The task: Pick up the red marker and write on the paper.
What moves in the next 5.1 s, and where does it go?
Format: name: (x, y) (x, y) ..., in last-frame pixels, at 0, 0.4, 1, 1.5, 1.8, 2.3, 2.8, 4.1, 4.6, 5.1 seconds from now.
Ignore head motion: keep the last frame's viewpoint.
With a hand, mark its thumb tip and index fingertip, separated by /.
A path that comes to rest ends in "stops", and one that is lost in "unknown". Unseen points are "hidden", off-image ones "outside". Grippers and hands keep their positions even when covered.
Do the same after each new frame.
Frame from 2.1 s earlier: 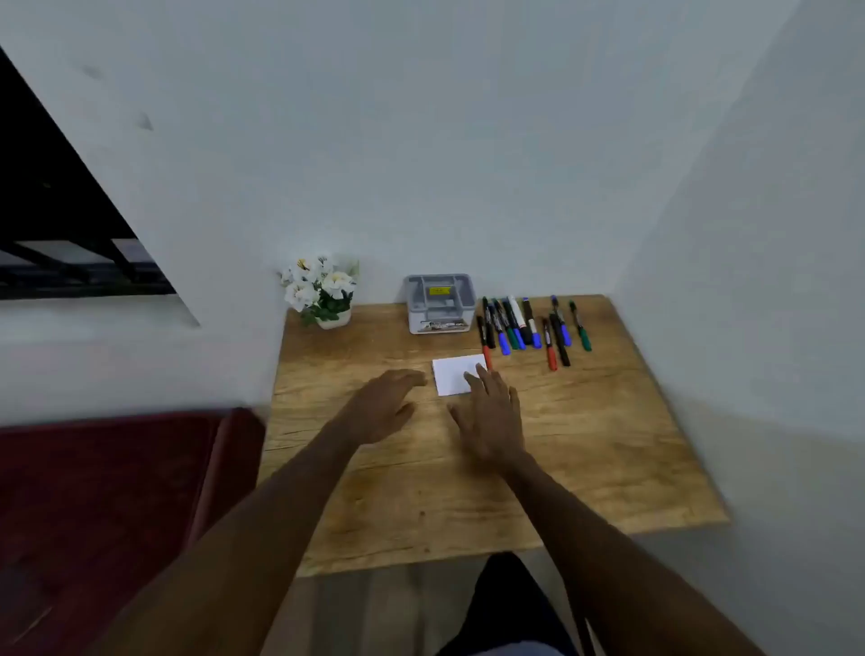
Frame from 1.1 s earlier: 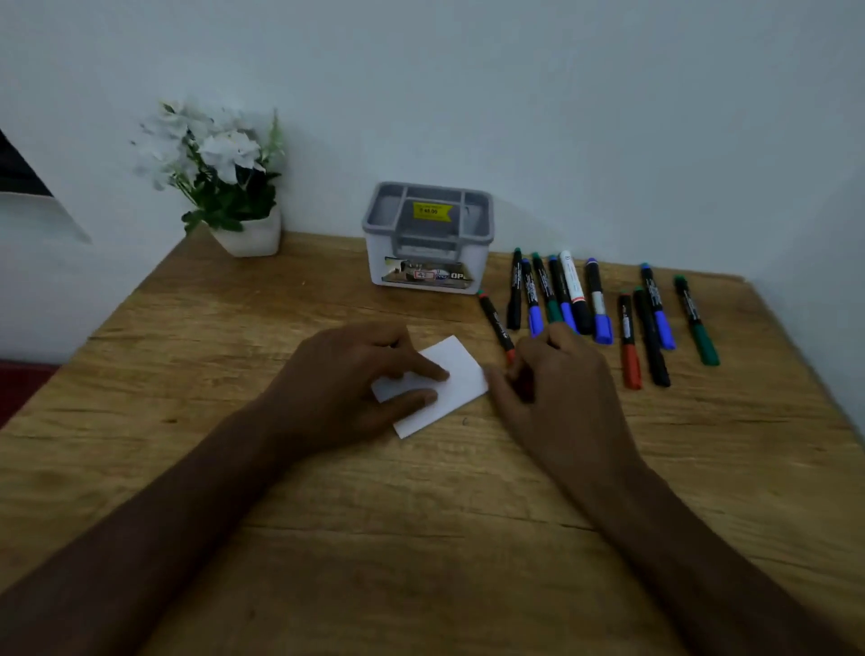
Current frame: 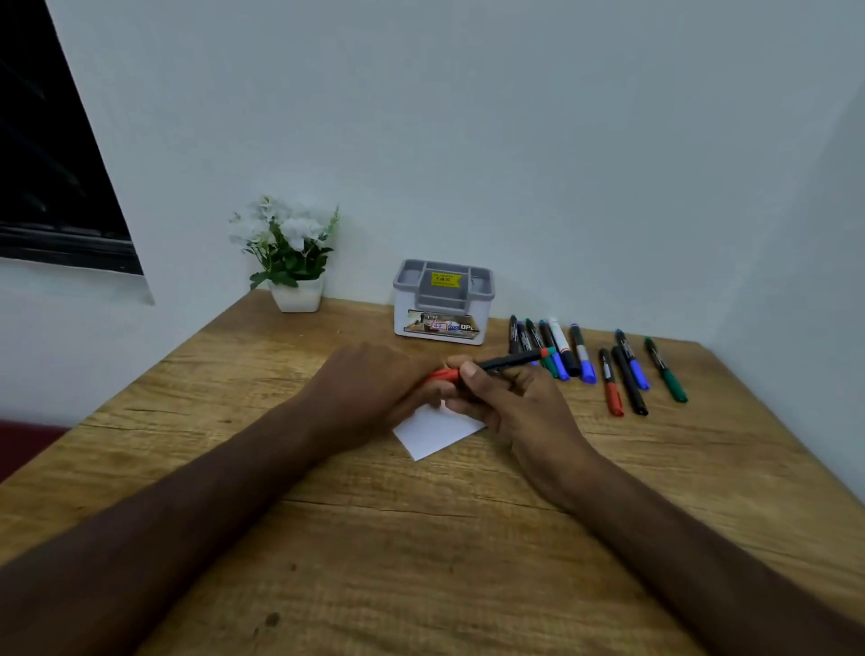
small white folded paper: (435, 425) (435, 425) (433, 417) (457, 437) (453, 444) stops
red marker with black barrel: (493, 364) (486, 367) (544, 350) (514, 380) (513, 390) (496, 383) (500, 388) (493, 393) (497, 389) (499, 388)
red marker cap: (443, 375) (432, 369) (412, 359) (440, 364) (421, 365) (413, 360) (418, 371) stops
left hand: (448, 384)/(443, 376) (430, 375)/(431, 374) (418, 420)/(412, 390) (449, 439)/(445, 390) (424, 436)/(439, 388) (414, 434)/(426, 384) (414, 436)/(439, 382) (414, 431)/(424, 379) stops
right hand: (466, 371)/(450, 366) (465, 364)/(435, 366) (538, 329)/(496, 350) (469, 406)/(464, 402) (465, 422)/(460, 413) (443, 423)/(440, 417) (444, 411)/(441, 407) (438, 426)/(435, 429) (441, 421)/(438, 425) (444, 420)/(441, 424)

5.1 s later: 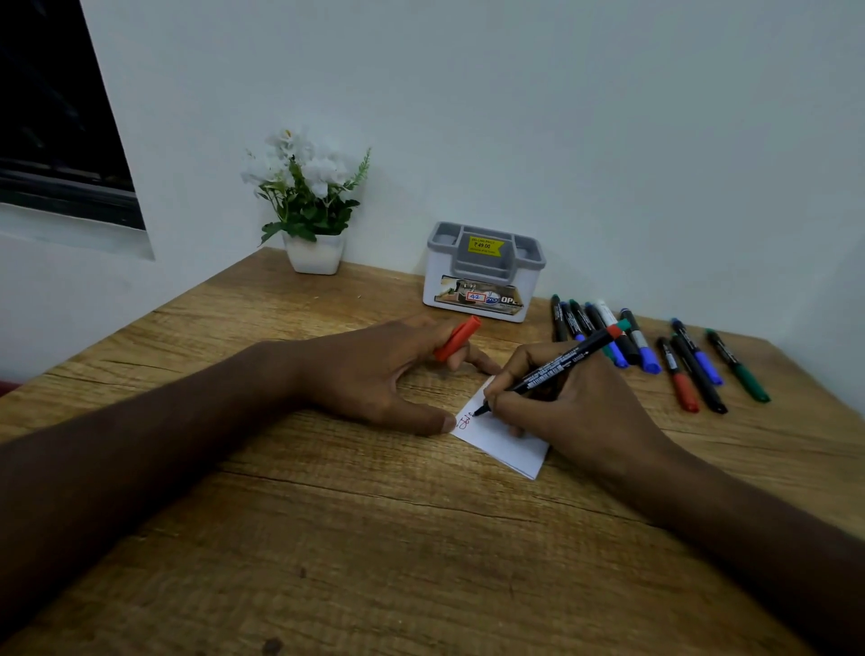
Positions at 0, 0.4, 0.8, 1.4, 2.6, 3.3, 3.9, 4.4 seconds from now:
red marker with black barrel: (550, 369) (547, 367) (552, 361) (552, 363) (566, 348) (577, 333) (546, 334) (456, 154)
red marker cap: (458, 338) (458, 340) (456, 340) (457, 340) (461, 343) (480, 347) (480, 355) (447, 207)
left hand: (452, 410)/(465, 349) (456, 420)/(475, 349) (457, 419)/(470, 358) (456, 418)/(471, 355) (461, 422)/(476, 369) (476, 354)/(505, 377) (492, 364)/(485, 374) (458, 206)/(451, 204)
right hand: (494, 399)/(493, 403) (492, 394)/(492, 394) (498, 385)/(497, 387) (497, 385)/(498, 389) (510, 371)/(512, 371) (543, 331)/(542, 328) (505, 342)/(498, 355) (485, 366)/(497, 351)

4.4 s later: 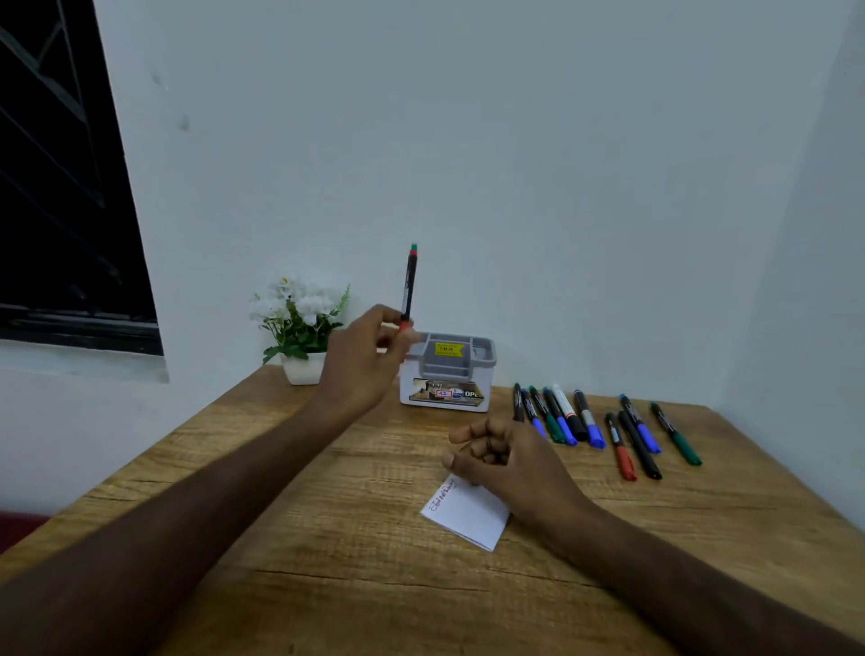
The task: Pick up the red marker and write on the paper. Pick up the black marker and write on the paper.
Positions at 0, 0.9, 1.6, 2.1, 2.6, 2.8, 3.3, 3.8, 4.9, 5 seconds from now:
red marker with black barrel: (408, 291) (418, 329) stops
black marker with green end: (518, 403) (518, 403) (516, 418) (508, 438) (495, 427) (498, 428) (511, 417) (522, 436) (510, 434) (510, 434)
black marker cap: hidden (523, 417) hidden hidden (451, 468) (455, 453) (433, 441) (429, 433) stops
left hand: (413, 328)/(409, 326) (438, 382)/(449, 364) (450, 485)/(467, 466) (452, 497)/(469, 458) (465, 488)/(472, 448) (448, 460)/(455, 471) (434, 440)/(428, 468) (448, 507)/(451, 460) (449, 508)/(436, 470) (450, 509)/(435, 469)
right hand: (441, 456)/(453, 441) (448, 453)/(451, 448) (521, 429)/(535, 442) (520, 438)/(517, 421) (479, 430)/(481, 433) (469, 437)/(453, 443) (508, 398)/(475, 415) (476, 458)/(478, 441) (464, 458)/(466, 458) (465, 459)/(465, 458)

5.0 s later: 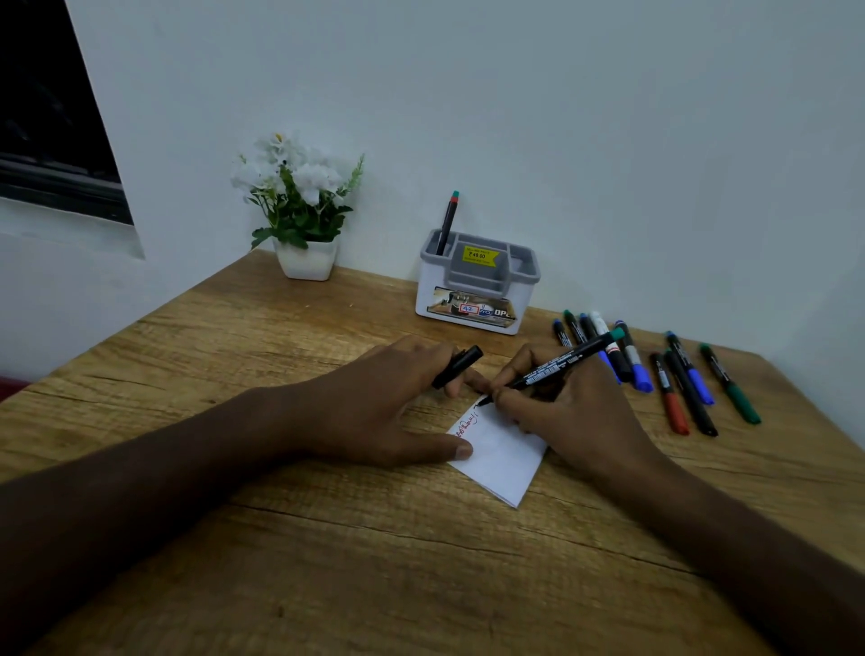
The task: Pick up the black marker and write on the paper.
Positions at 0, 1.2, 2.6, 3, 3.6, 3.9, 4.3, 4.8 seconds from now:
black marker with green end: (550, 368) (556, 363) (598, 351) (580, 349) (536, 355) (538, 361) (556, 342) (559, 205)
black marker cap: (457, 367) (455, 368) (457, 375) (460, 377) (475, 371) (476, 377) (486, 363) (532, 253)
left hand: (476, 452)/(461, 404) (474, 451)/(463, 401) (476, 441)/(469, 414) (474, 437)/(453, 414) (467, 379)/(452, 400) (470, 385)/(460, 398) (471, 439)/(486, 394) (470, 437)/(493, 394)
right hand: (497, 393)/(497, 393) (503, 385)/(504, 384) (543, 356)/(536, 351) (529, 354)/(528, 351) (519, 354)/(494, 352) (502, 361)/(484, 357) (538, 328)/(507, 338) (547, 196)/(550, 232)

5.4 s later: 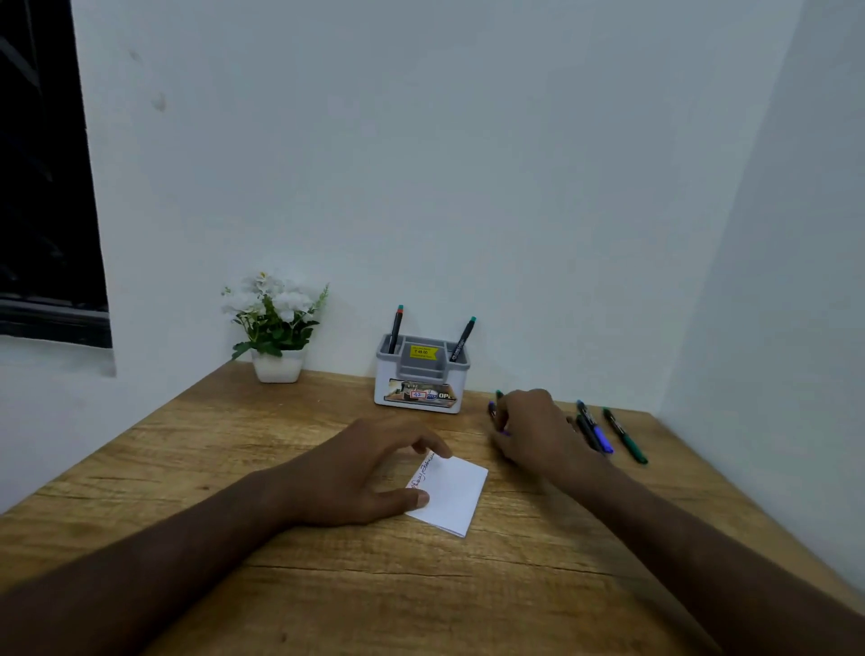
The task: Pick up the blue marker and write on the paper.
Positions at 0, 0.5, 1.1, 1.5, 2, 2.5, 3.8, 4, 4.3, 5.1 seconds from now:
blue marker with black barrel: (495, 415) (498, 397) (497, 422) (495, 426) (474, 456) (469, 459) (475, 452) (477, 452) (478, 449) (483, 446)
blue marker cap: (484, 436) (462, 434) (423, 448) (412, 436) stops
left hand: (430, 493)/(449, 449) (438, 490)/(446, 435) (425, 443)/(404, 477) (423, 501)/(432, 469) (419, 496)/(423, 478) (411, 502)/(417, 476) (418, 500)/(425, 477) (413, 501)/(405, 477) stops
right hand: (497, 432)/(501, 434) (476, 409)/(472, 414) (492, 409)/(462, 419) (477, 427)/(465, 439) (452, 490)/(446, 487) (446, 490)/(439, 490) (447, 478)/(445, 479) (449, 479)/(445, 477) (450, 475)/(446, 473) (451, 467)/(447, 466)

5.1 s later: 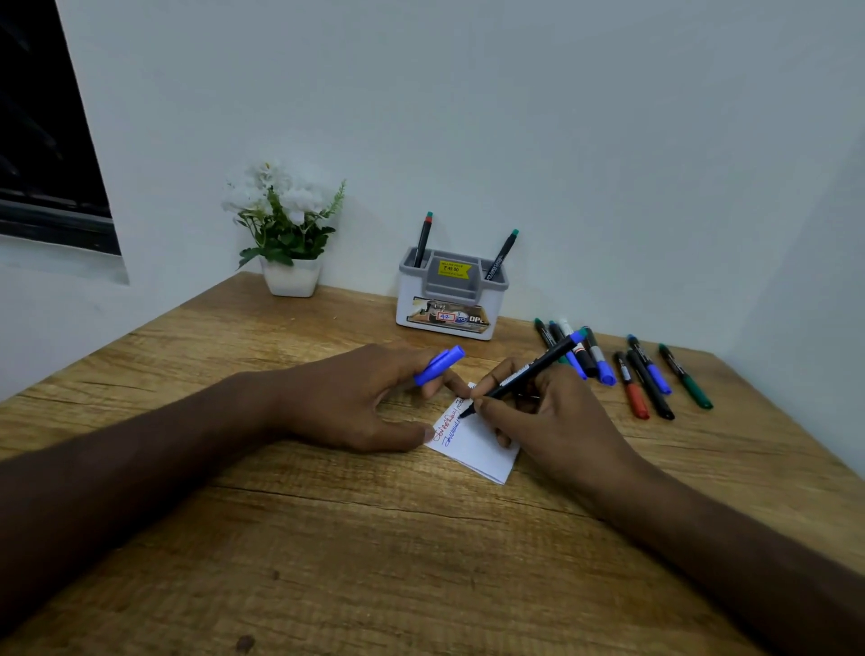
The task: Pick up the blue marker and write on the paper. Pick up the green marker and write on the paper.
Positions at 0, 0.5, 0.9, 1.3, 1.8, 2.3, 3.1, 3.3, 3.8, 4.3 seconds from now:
blue marker with black barrel: (523, 375) (532, 372) (561, 356) (522, 379) (507, 364) (495, 360) (432, 248) stops
blue marker cap: (439, 365) (447, 382) (454, 379) (457, 387) (456, 381) (451, 377) hidden hidden hidden hidden
green marker with black barrel: hidden hidden hidden (554, 342) (554, 342) (554, 342) (554, 342) (554, 342) (554, 342) (563, 369)
left hand: (435, 433)/(429, 407) (447, 413)/(441, 414) (440, 388)/(448, 382) (448, 385)/(463, 391) (454, 381)/(454, 394) (458, 384)/(466, 387) (422, 234)/(402, 213) (468, 345)/(472, 332) (450, 425)/(483, 390) (450, 420)/(480, 370)
right hand: (481, 397)/(477, 396) (490, 393)/(489, 397) (519, 363)/(509, 356) (484, 380)/(481, 379) (515, 343)/(486, 368) (490, 356)/(470, 374) (482, 386)/(471, 386) (491, 399)/(468, 394) (539, 374)/(548, 339) (542, 375)/(566, 366)

